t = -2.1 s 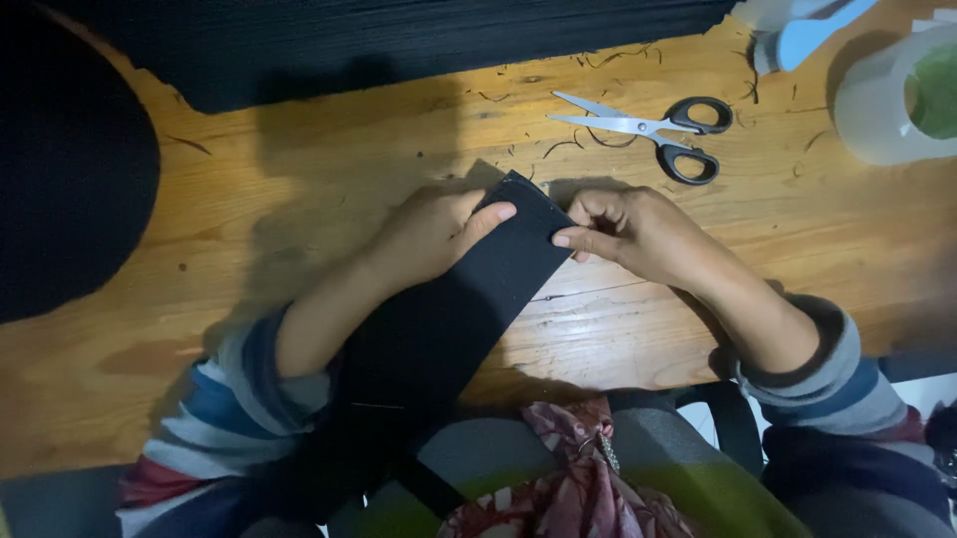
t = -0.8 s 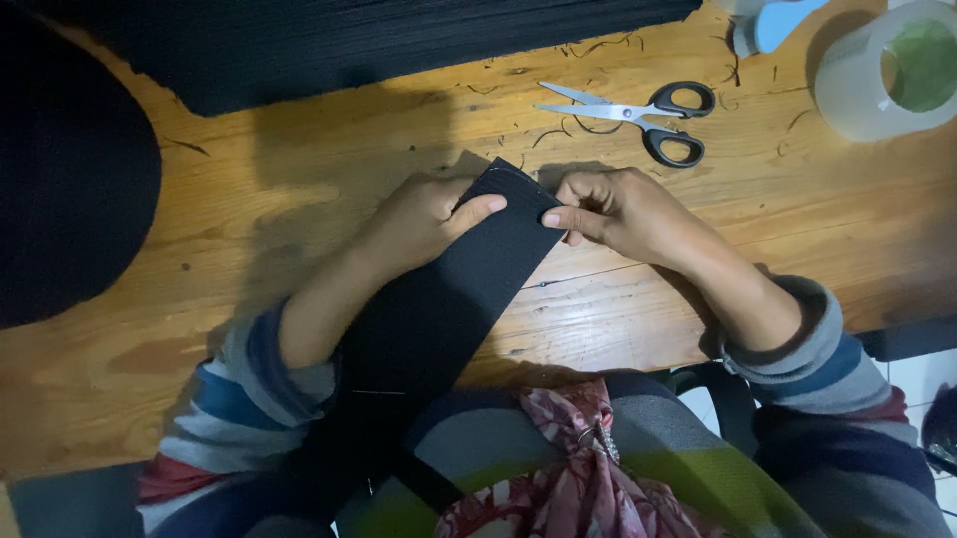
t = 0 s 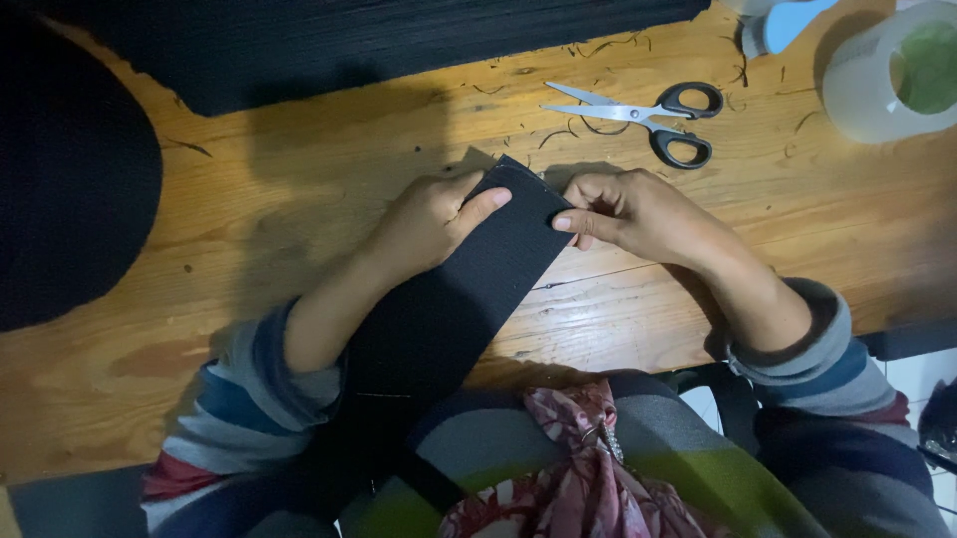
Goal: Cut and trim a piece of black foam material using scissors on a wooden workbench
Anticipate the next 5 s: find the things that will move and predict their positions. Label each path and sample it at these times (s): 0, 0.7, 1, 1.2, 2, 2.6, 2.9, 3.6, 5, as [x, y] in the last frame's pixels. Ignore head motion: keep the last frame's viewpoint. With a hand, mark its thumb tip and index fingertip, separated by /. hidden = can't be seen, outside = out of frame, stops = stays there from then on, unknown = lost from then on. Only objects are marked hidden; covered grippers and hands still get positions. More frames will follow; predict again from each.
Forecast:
black-handled scissors: [641, 114] [641, 114] [640, 110] [638, 118] [609, 194] [592, 212] stops
left hand: [511, 194]/[479, 207] [498, 199]/[488, 185] [499, 197]/[485, 194] [499, 197]/[472, 203] [493, 198]/[459, 215] [497, 200]/[453, 218] [496, 201]/[448, 217] [492, 196]/[448, 214] [489, 196]/[456, 215]
right hand: [554, 227]/[576, 234] [686, 129]/[690, 98] [681, 134]/[693, 94] [681, 148]/[687, 109] [629, 251]/[626, 208] [618, 263]/[615, 221] [611, 265]/[616, 226] [605, 260]/[623, 228] [594, 260]/[612, 221]

